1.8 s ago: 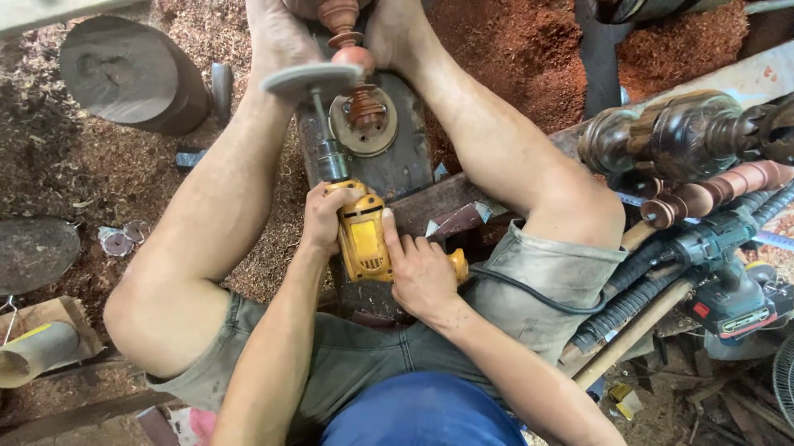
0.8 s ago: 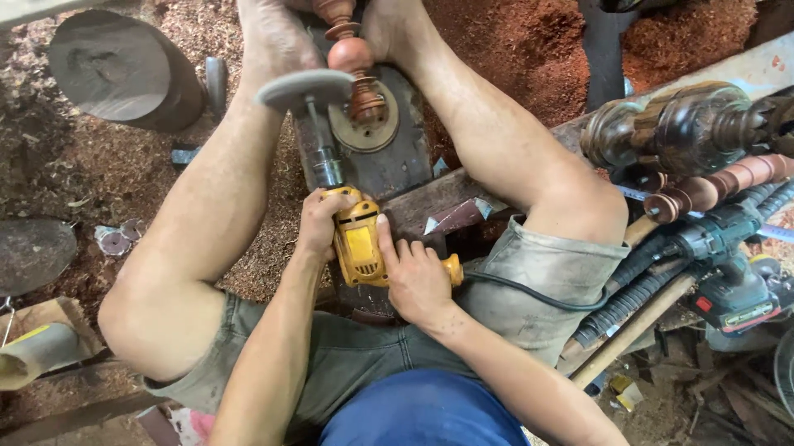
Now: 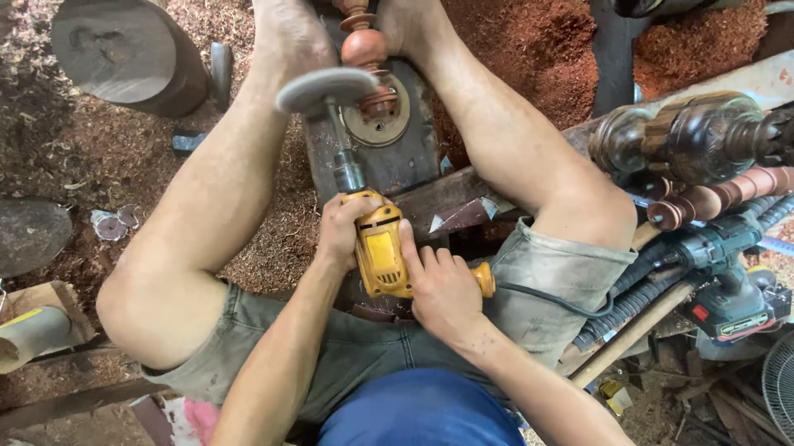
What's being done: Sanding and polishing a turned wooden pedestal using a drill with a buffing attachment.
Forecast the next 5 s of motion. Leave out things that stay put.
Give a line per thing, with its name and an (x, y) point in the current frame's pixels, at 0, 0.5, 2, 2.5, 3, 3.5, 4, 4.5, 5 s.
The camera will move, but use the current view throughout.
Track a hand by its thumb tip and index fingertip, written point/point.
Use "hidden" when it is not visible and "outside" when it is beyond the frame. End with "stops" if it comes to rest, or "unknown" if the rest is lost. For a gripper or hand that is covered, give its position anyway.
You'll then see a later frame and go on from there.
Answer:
yellow drill with buffing wheel: (376, 221) (382, 229) (379, 232) (380, 236) (394, 223) (391, 225) (346, 235) (346, 236) (335, 220)
reddish turned wooden pedestal: (360, 27) (360, 27) (360, 27) (360, 27) (360, 27) (360, 27) (360, 27) outside outside
left hand: (374, 203)/(384, 202) (381, 209)/(390, 209) (379, 212)/(379, 206) (375, 217)/(383, 214) (397, 196)/(392, 189) (393, 201)/(390, 194) (342, 214)/(336, 204) (339, 212)/(330, 208) (328, 197)/(322, 189)
right hand: (422, 292)/(408, 222) (426, 310)/(414, 231) (420, 301)/(410, 233) (428, 305)/(411, 234) (429, 296)/(428, 222) (430, 286)/(422, 223) (399, 64)/(442, 28) (367, 61)/(396, 26) (359, 133)/(375, 78)

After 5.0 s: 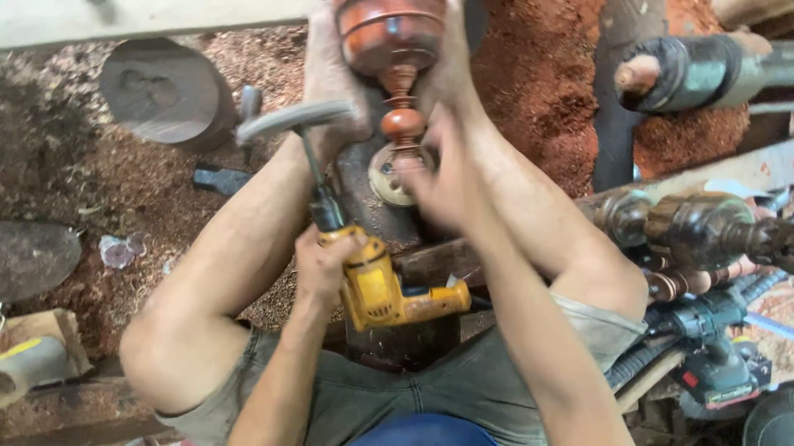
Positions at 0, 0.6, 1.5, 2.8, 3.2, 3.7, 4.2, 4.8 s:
yellow drill with buffing wheel: (362, 260) (396, 204) (376, 197) (408, 191) (384, 181) (397, 177) (405, 166) (375, 160)
left hand: (359, 238)/(352, 229) (411, 175)/(404, 160) (391, 175)/(382, 164) (423, 165)/(410, 153) (393, 153)/(386, 140) (407, 148)/(398, 134) (408, 133)/(399, 127) (378, 129)/(373, 125)
right hand: (396, 183)/(416, 135) (389, 253)/(424, 207) (397, 252)/(413, 198) (400, 247)/(434, 199) (414, 238)/(422, 178) (417, 234)/(431, 175) (443, 228)/(442, 160) (418, 219)/(409, 153)

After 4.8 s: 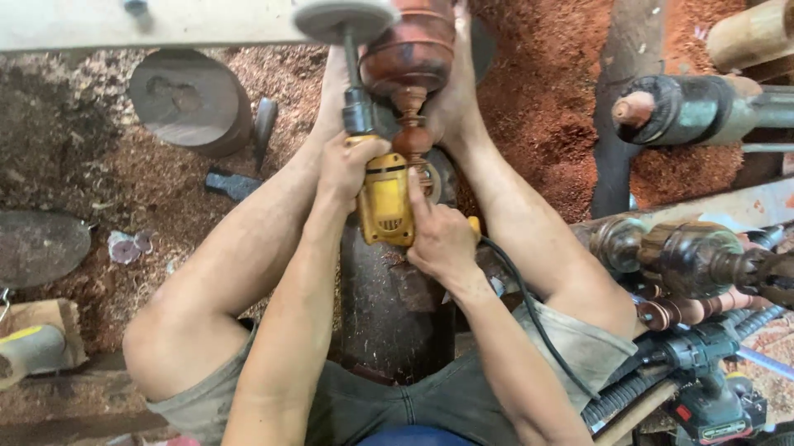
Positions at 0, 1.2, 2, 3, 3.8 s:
yellow drill with buffing wheel: (382, 173) (375, 163) (368, 150) (369, 165) (429, 205)
left hand: (387, 144)/(382, 140) (379, 132)/(366, 103) (369, 124)/(358, 96) (380, 131)/(364, 87) (444, 175)/(425, 147)
right hand: (422, 232)/(416, 169) (414, 223)/(409, 159) (411, 212)/(402, 146) (388, 225)/(404, 167) (416, 262)/(455, 211)

